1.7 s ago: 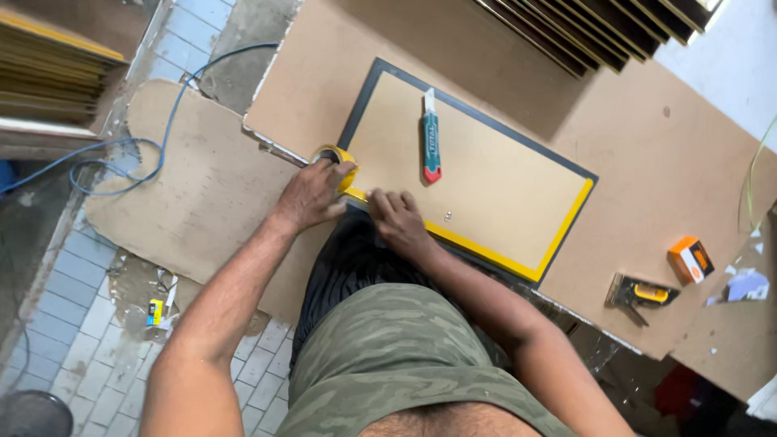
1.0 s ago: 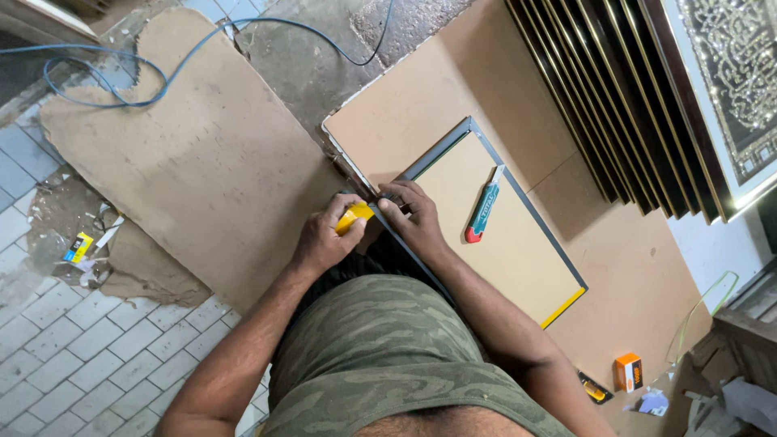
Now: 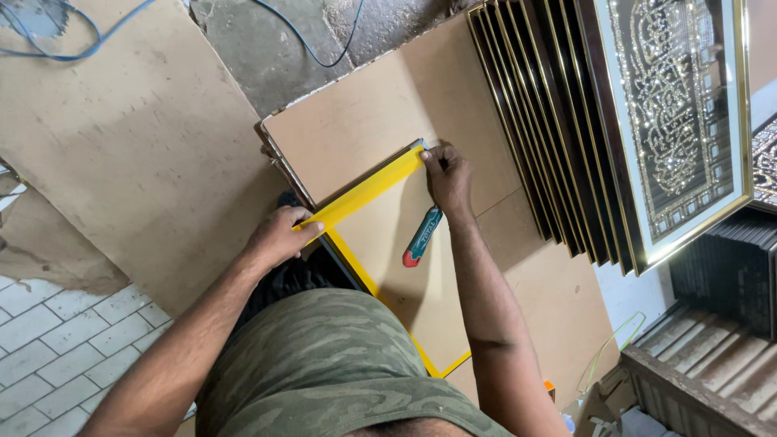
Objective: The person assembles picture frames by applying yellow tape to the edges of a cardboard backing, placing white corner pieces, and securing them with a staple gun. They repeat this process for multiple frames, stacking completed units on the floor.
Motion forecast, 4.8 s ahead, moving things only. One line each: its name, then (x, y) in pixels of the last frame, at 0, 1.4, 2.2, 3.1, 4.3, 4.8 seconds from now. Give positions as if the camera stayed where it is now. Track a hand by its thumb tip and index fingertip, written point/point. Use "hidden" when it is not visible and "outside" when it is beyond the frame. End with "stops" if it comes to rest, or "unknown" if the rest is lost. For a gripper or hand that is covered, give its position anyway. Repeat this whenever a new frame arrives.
roll of yellow tape: (297, 226) (296, 225) (290, 228) (296, 213) (395, 245) (437, 193)
teal and red utility knife: (422, 235) (431, 228) (332, 244) hidden (416, 269) (410, 265)
left hand: (327, 221)/(319, 223) (328, 218)/(313, 228) (324, 222)/(315, 223) (333, 220)/(311, 193) (408, 261)/(411, 238) (437, 218)/(433, 201)
right hand: (415, 137)/(422, 149) (405, 220)/(446, 214) (327, 260)/(330, 228) (349, 215)/(332, 196) (415, 256)/(422, 253) (520, 342)/(518, 345)

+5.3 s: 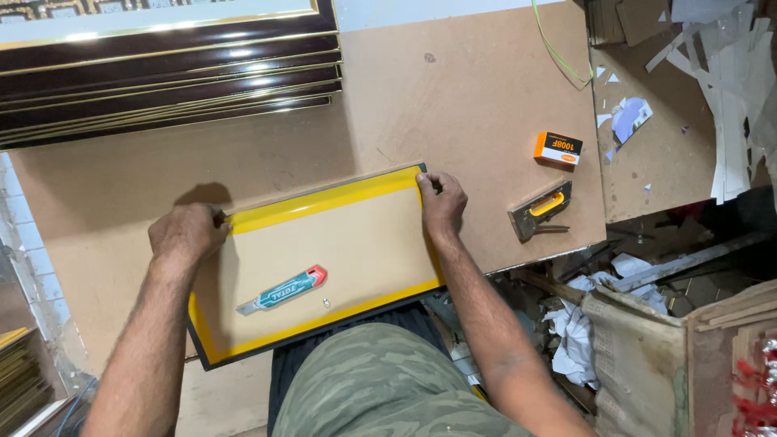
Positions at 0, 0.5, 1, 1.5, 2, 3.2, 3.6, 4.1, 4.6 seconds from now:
roll of yellow tape: (216, 223) (217, 221) (197, 219) (164, 237) (164, 233) (163, 231) (163, 229) (90, 230) (88, 227)
teal and red utility knife: (285, 290) (285, 290) (285, 290) (285, 290) (285, 290) (177, 280) (172, 285) (215, 289) (258, 292)
left hand: (234, 228)/(221, 222) (231, 222)/(223, 219) (205, 240)/(210, 207) (160, 253)/(165, 237) (158, 253)/(163, 237) (155, 255)/(156, 236) (147, 251)/(149, 233) (121, 246)/(109, 218) (200, 237)/(191, 230)
right hand: (418, 168)/(425, 173) (319, 228)/(342, 174) (350, 209)/(400, 159) (348, 208)/(394, 163) (342, 207)/(392, 161) (157, 301)/(177, 280) (157, 303)/(176, 290) (177, 283)/(168, 252) (324, 209)/(325, 197)

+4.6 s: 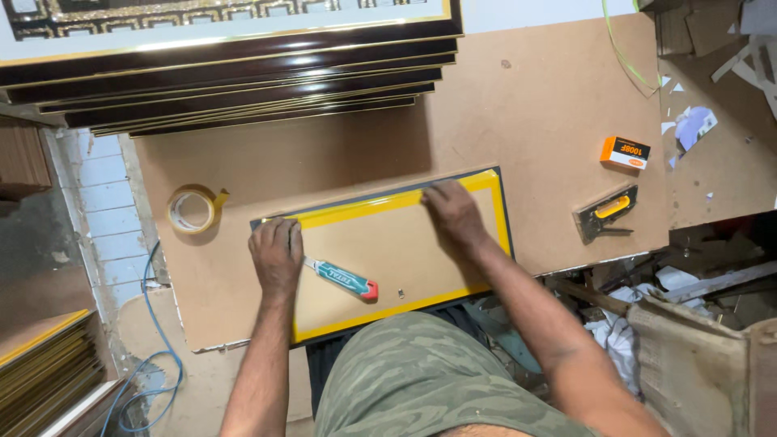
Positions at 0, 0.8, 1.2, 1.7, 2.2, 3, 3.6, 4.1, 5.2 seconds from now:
picture frame with yellow-taped cardboard backing: (388, 255) (388, 255) (402, 256) (424, 237) (403, 246) (511, 265) (524, 262) (503, 281) (416, 276)
teal and red utility knife: (344, 279) (344, 279) (344, 279) (439, 223) (558, 135) stops
white paper corner piece: hidden hidden hidden hidden (725, 128) (624, 174) (573, 200) (588, 215) (534, 232)
left hand: (299, 221)/(293, 214) (290, 212)/(286, 206) (297, 216)/(289, 209) (471, 217)/(412, 198) (451, 298)/(445, 261) (573, 228)/(580, 213) (572, 208)/(588, 186) (582, 234)/(588, 213) (532, 254)/(530, 222)
right hand: (415, 199)/(417, 187) (352, 208)/(359, 194) (475, 172)/(485, 158) (614, 182)/(633, 166) (708, 129)/(713, 126) (650, 185)/(654, 175) (570, 201)/(575, 193) (582, 223)/(599, 207) (546, 238)/(537, 227)

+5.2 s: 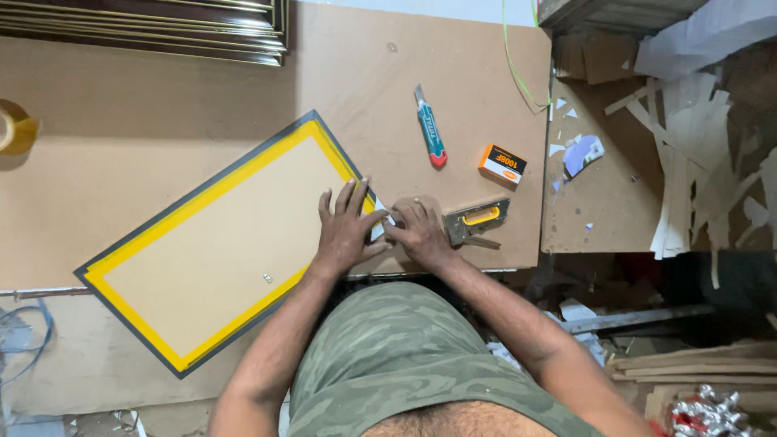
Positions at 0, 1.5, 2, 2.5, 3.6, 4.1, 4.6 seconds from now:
picture frame with yellow-taped cardboard backing: (231, 243) (236, 245) (272, 247) (336, 252) (542, 348) outside (310, 306)
white paper corner piece: (382, 222) (381, 222) hidden hidden hidden hidden (270, 173)
white paper corner piece: hidden hidden hidden (594, 162) (531, 224) (569, 341) (428, 306)
left hand: (382, 246)/(383, 212) (149, 290)/(89, 316) unknown
right hand: (392, 230)/(381, 217) (387, 245)/(386, 224) (415, 197)/(410, 175) (581, 159)/(586, 154) (516, 204)/(549, 170) (580, 380)/(566, 313) (447, 304)/(444, 302)

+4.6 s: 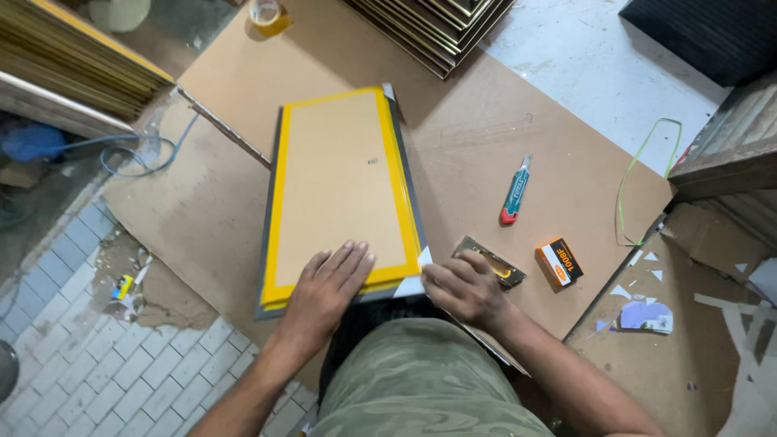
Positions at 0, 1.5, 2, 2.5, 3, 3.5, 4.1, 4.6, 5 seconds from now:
picture frame with yellow-taped cardboard backing: (340, 198) (331, 187) (338, 181) (404, 183) (383, 131) (398, 126) (382, 122) (331, 121) (332, 165)
metal staple gun with yellow grip: (492, 263) (451, 269) (510, 263) stops
white paper corner piece: (388, 91) hidden hidden hidden hidden hidden hidden hidden (251, 89)
white paper corner piece: (415, 277) (420, 245) (433, 232) (473, 233) hidden hidden hidden hidden (451, 131)
white paper corner piece: hidden hidden hidden hidden (659, 301) (492, 201) (489, 201) (454, 227) (432, 226)
left hand: (343, 289)/(367, 254) (421, 255)/(416, 230) (311, 203)/(281, 186) (378, 150)/(368, 146) (457, 218)/(464, 201) (483, 198)/(506, 174) (473, 197)/(491, 182) (381, 186)/(412, 144) (327, 215)/(353, 193)
right hand: (430, 289)/(430, 282) (434, 269)/(450, 268) (415, 268)/(413, 248) (617, 281)/(657, 277) (667, 306)/(665, 306) (489, 226)/(499, 225) (490, 213)/(505, 217) (455, 235)/(472, 232) (435, 245)/(435, 231)

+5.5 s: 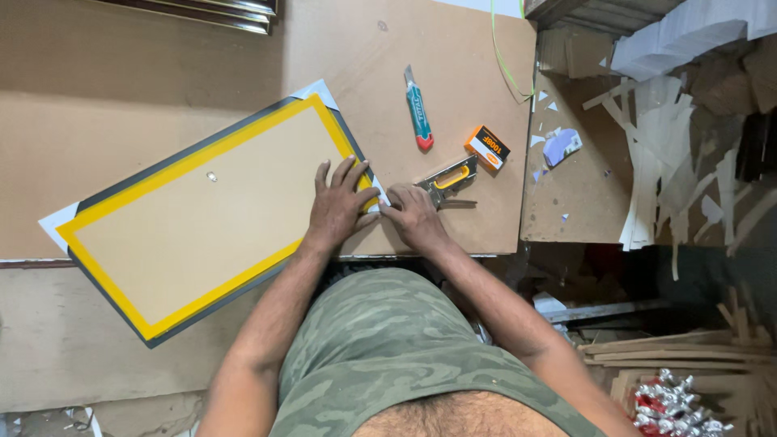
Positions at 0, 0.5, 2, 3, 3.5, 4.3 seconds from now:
picture frame with yellow-taped cardboard backing: (218, 212) (214, 210) (295, 331) (446, 286) (467, 315) outside
metal staple gun with yellow grip: (447, 183) (420, 213) (472, 208) stops
white paper corner piece: (56, 225) (58, 222) (462, 217) hidden hidden hidden
white paper corner piece: (380, 198) (379, 197) hidden outside hidden outside
white paper corner piece: hidden hidden hidden (562, 64) (474, 141) (524, 393)
left hand: (380, 219)/(379, 191) (380, 216)/(376, 195) (316, 389)/(321, 385) (492, 194)/(506, 158) (514, 189)/(541, 117) (459, 417)/(474, 385)
right hand: (384, 210)/(379, 195) (412, 220)/(424, 209) (391, 193)/(382, 168) (593, 106)/(595, 96) (468, 140)/(489, 108) (554, 415)/(539, 343)

